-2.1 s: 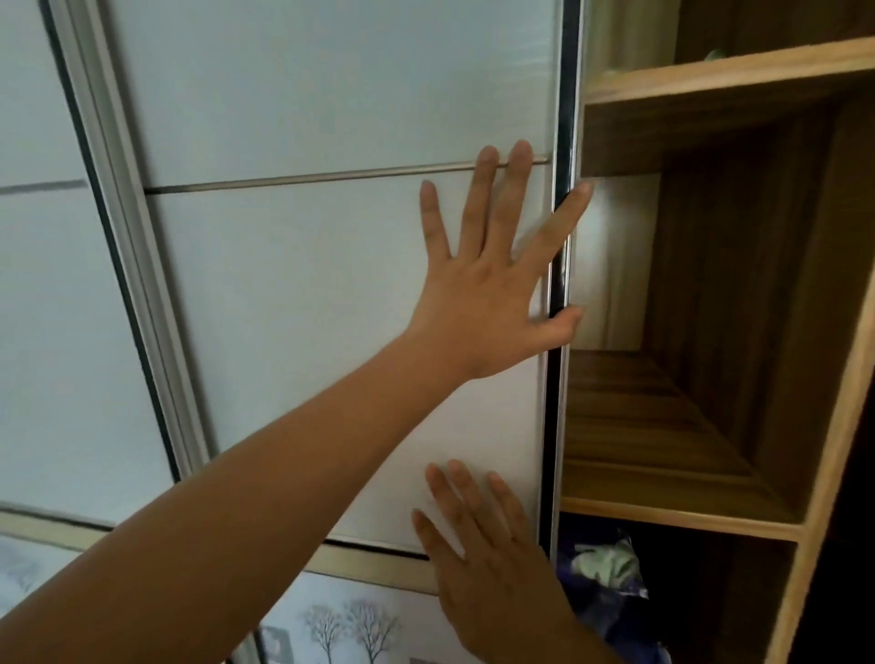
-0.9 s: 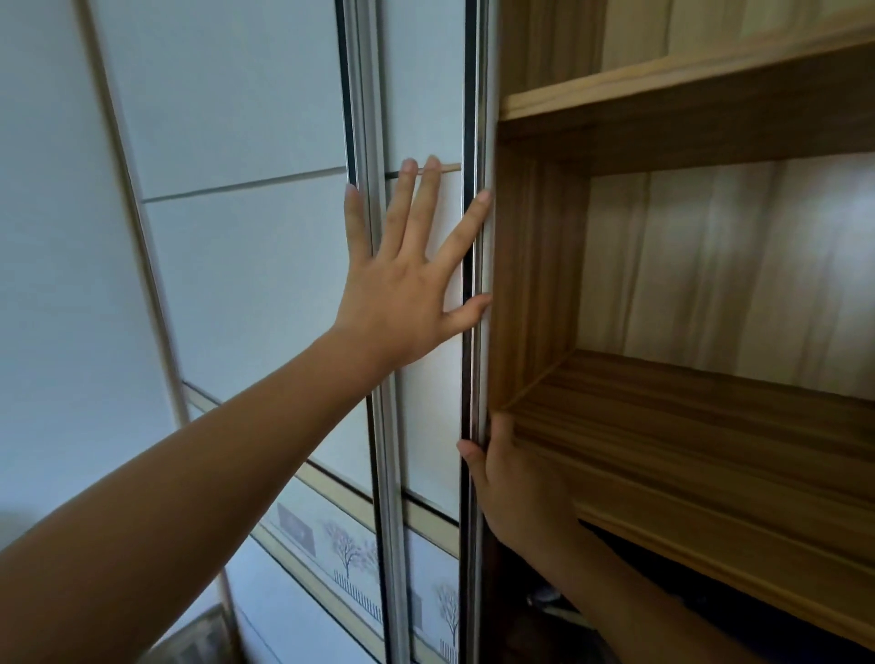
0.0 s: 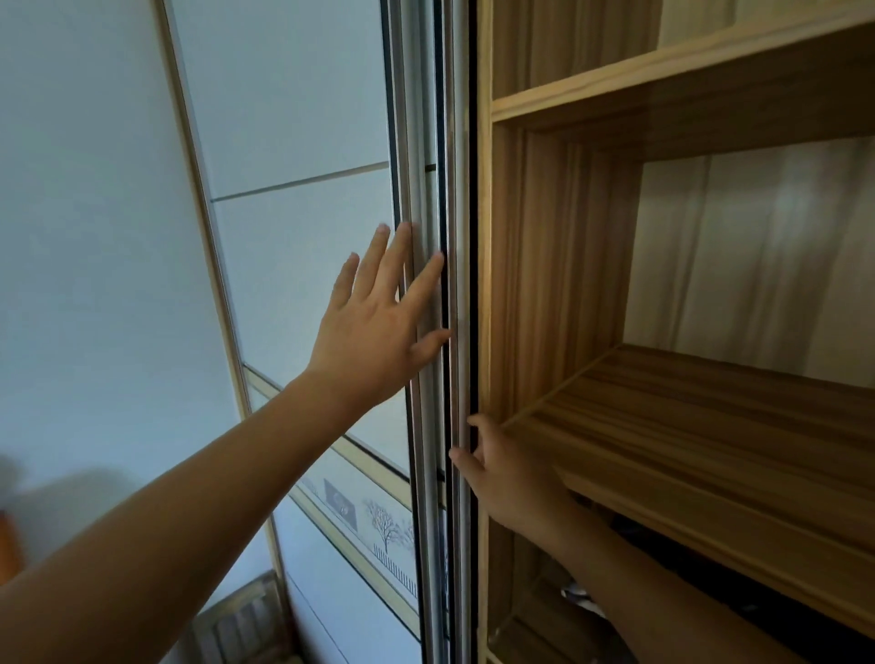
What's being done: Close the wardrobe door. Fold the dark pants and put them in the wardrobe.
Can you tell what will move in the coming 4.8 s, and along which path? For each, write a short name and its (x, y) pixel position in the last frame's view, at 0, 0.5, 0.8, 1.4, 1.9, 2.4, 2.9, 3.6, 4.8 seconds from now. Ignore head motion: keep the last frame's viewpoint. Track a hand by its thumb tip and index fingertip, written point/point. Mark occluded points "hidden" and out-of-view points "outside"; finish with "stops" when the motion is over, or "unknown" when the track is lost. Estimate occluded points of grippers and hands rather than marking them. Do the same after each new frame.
left hand: (450, 329)/(435, 251) outside outside unknown
right hand: (451, 442)/(463, 412) (395, 610)/(396, 563) outside/(270, 641) outside unknown

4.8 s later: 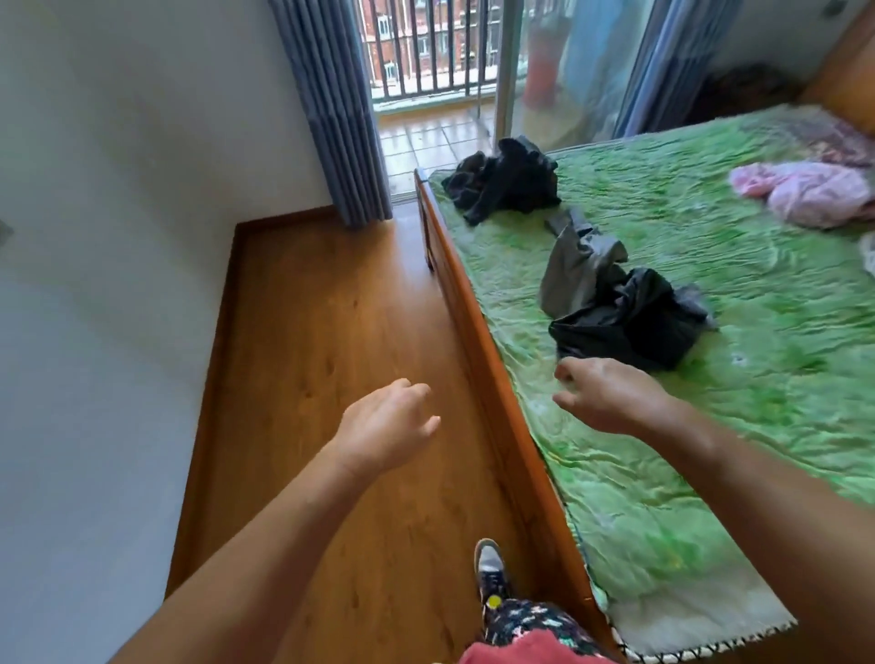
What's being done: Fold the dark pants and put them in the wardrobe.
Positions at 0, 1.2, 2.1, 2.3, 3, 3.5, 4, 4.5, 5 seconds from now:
dark pants: (632, 322) (632, 322) (634, 279) (673, 224) (817, 164) (812, 170) (780, 145) (763, 173) (774, 176)
left hand: (442, 410)/(432, 390) (606, 275)/(613, 277) (657, 207)/(656, 208) (712, 130)/(713, 130) outside outside outside outside outside
right hand: (551, 390)/(555, 372) (637, 320)/(646, 326) (676, 280)/(674, 282) (759, 194)/(755, 208) outside outside outside outside outside

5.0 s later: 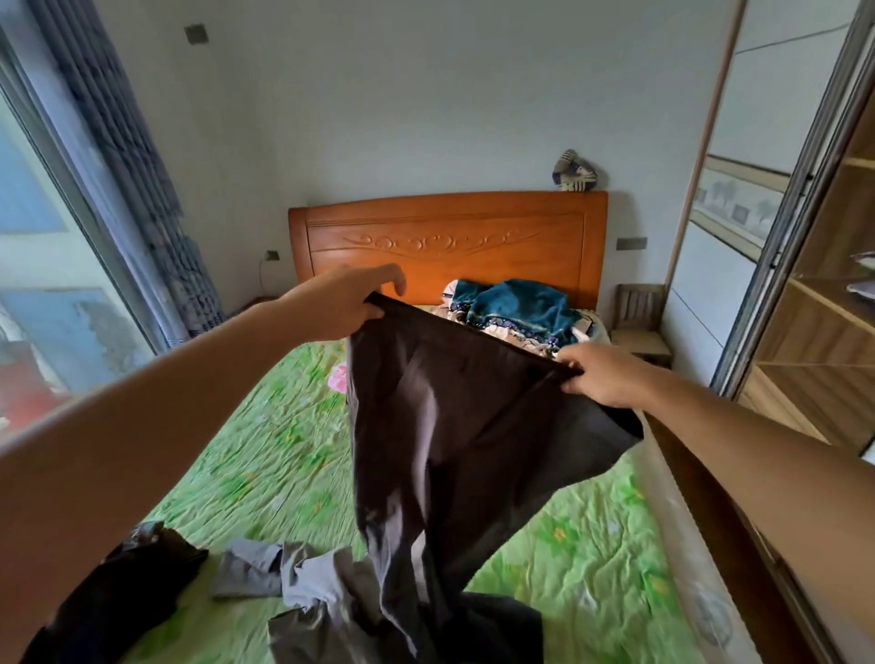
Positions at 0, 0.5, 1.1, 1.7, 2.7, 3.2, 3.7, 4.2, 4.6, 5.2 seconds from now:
dark pants: (451, 459) (496, 381) (503, 409) (502, 330) (536, 380) (507, 342) (536, 360) (545, 376) (493, 360) (521, 342)
left hand: (379, 309)/(400, 297) (353, 244)/(397, 214) (372, 265)/(363, 266) (331, 157)/(306, 152) (520, 196)/(525, 199) (477, 231)/(499, 215) (434, 220)/(477, 185) (453, 240)/(454, 230) (444, 211)/(448, 200) (429, 191)/(449, 120)
right hand: (559, 389)/(556, 379) (558, 223)/(599, 216) (606, 294)/(614, 275) (654, 111)/(720, 135) (542, 165)/(530, 196) (582, 253)/(569, 240) (583, 197)/(584, 194) (591, 203)/(606, 225) (595, 218)/(592, 239) (583, 143)/(595, 157)

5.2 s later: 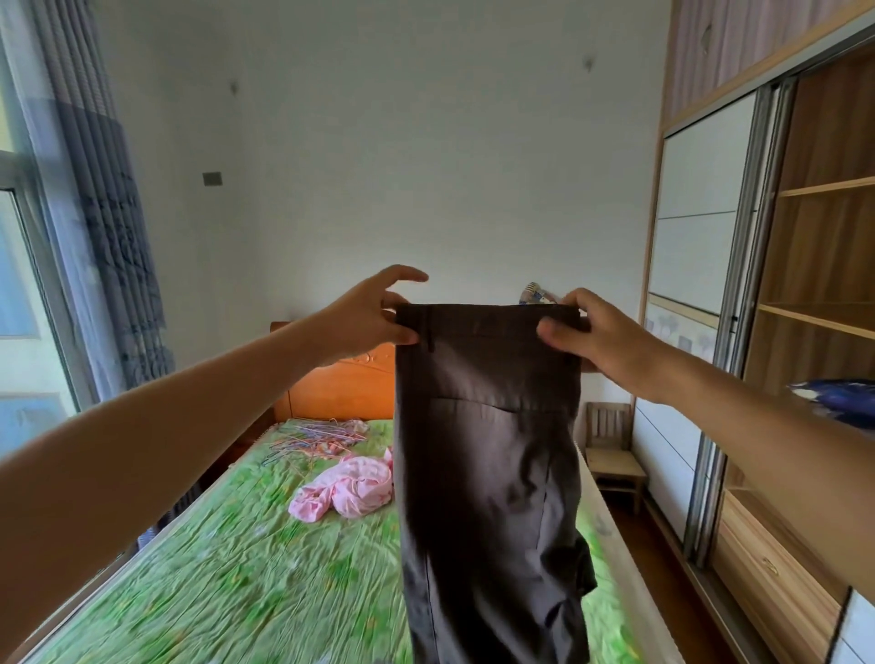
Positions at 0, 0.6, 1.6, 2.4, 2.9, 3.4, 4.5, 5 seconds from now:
dark pants: (492, 493) (504, 486) (433, 475) (467, 471) (486, 467) (558, 472) outside outside
left hand: (409, 346)/(427, 292) (481, 311)/(470, 302) (396, 261)/(378, 260) (447, 255)/(434, 256) (416, 235)/(392, 184) (432, 284)/(441, 269) (447, 646)/(449, 626) (483, 559)/(467, 539)
right hand: (537, 320)/(548, 326) (523, 399)/(520, 359) (525, 425)/(503, 438) (495, 367)/(499, 329) (511, 268)/(503, 252) (610, 279)/(605, 251) (569, 646)/(568, 628) (555, 573)/(569, 554)

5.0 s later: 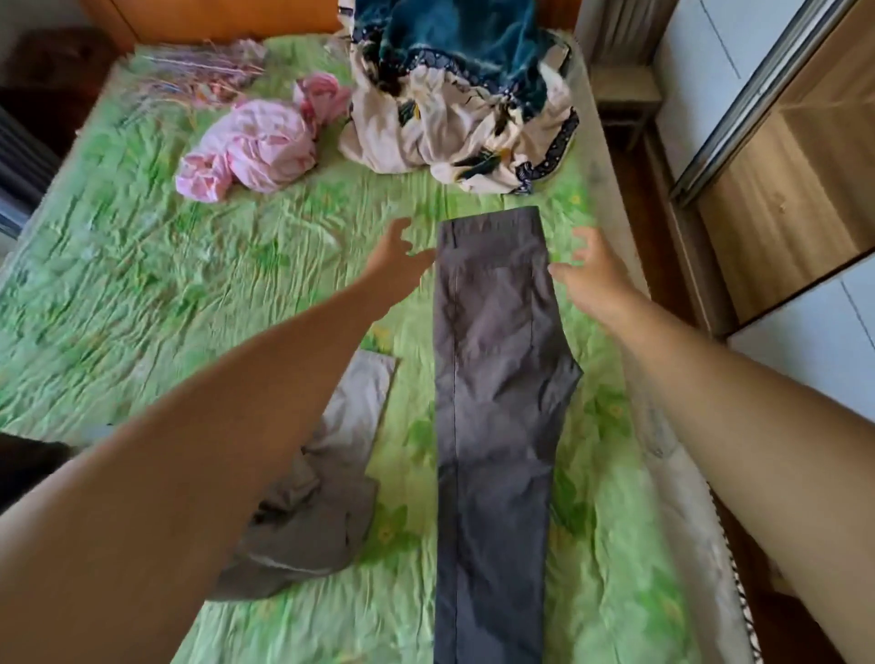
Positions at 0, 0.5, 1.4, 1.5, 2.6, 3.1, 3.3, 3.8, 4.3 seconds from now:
dark pants: (499, 438) (499, 438) (491, 531) (490, 549) (497, 504) (498, 440) (496, 435) (498, 453) (496, 460)
left hand: (432, 256)/(408, 226) (442, 555)/(426, 535) outside outside outside (457, 568)/(461, 552) (454, 567)/(457, 554) (456, 603)/(461, 599) (458, 620)/(455, 638)
right hand: (542, 264)/(568, 234) (524, 562)/(541, 546) outside outside outside (513, 563)/(514, 548) (515, 558)/(510, 550) (516, 604)/(514, 601) (521, 604)/(538, 631)

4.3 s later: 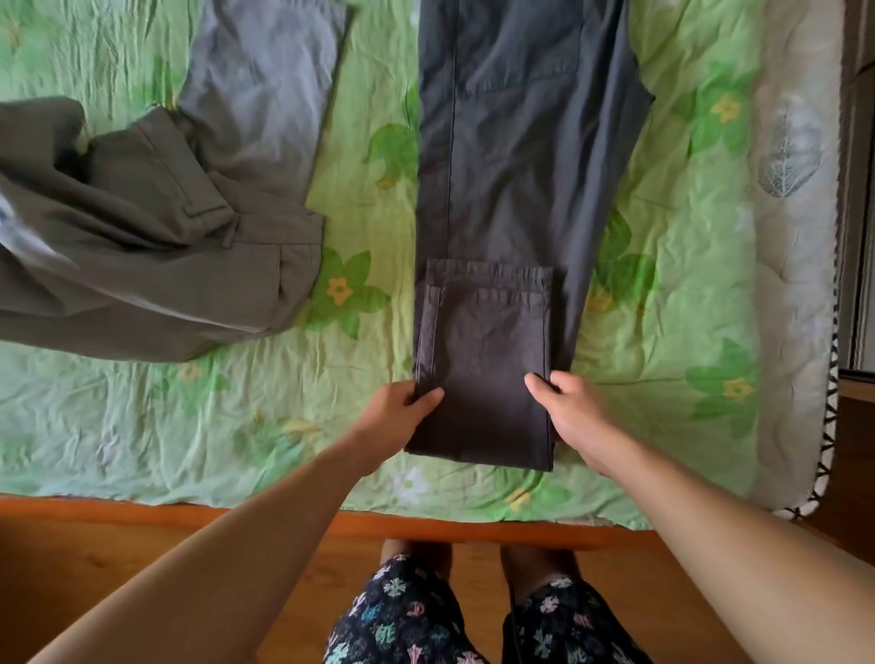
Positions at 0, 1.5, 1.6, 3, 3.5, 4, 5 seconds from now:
dark pants: (509, 212) (518, 202) (518, 202) (518, 202) (518, 202) (512, 192) (519, 192)
left hand: (439, 390)/(434, 409) (493, 2)/outside (492, 3)/outside (498, 62)/(494, 8) (464, 189)/(456, 154) (440, 329)/(410, 287) (472, 278)/(439, 231)
right hand: (525, 375)/(545, 405) (527, 1)/outside outside (530, 75)/(560, 20) (542, 184)/(564, 149) (516, 335)/(529, 327) (549, 271)/(537, 255)

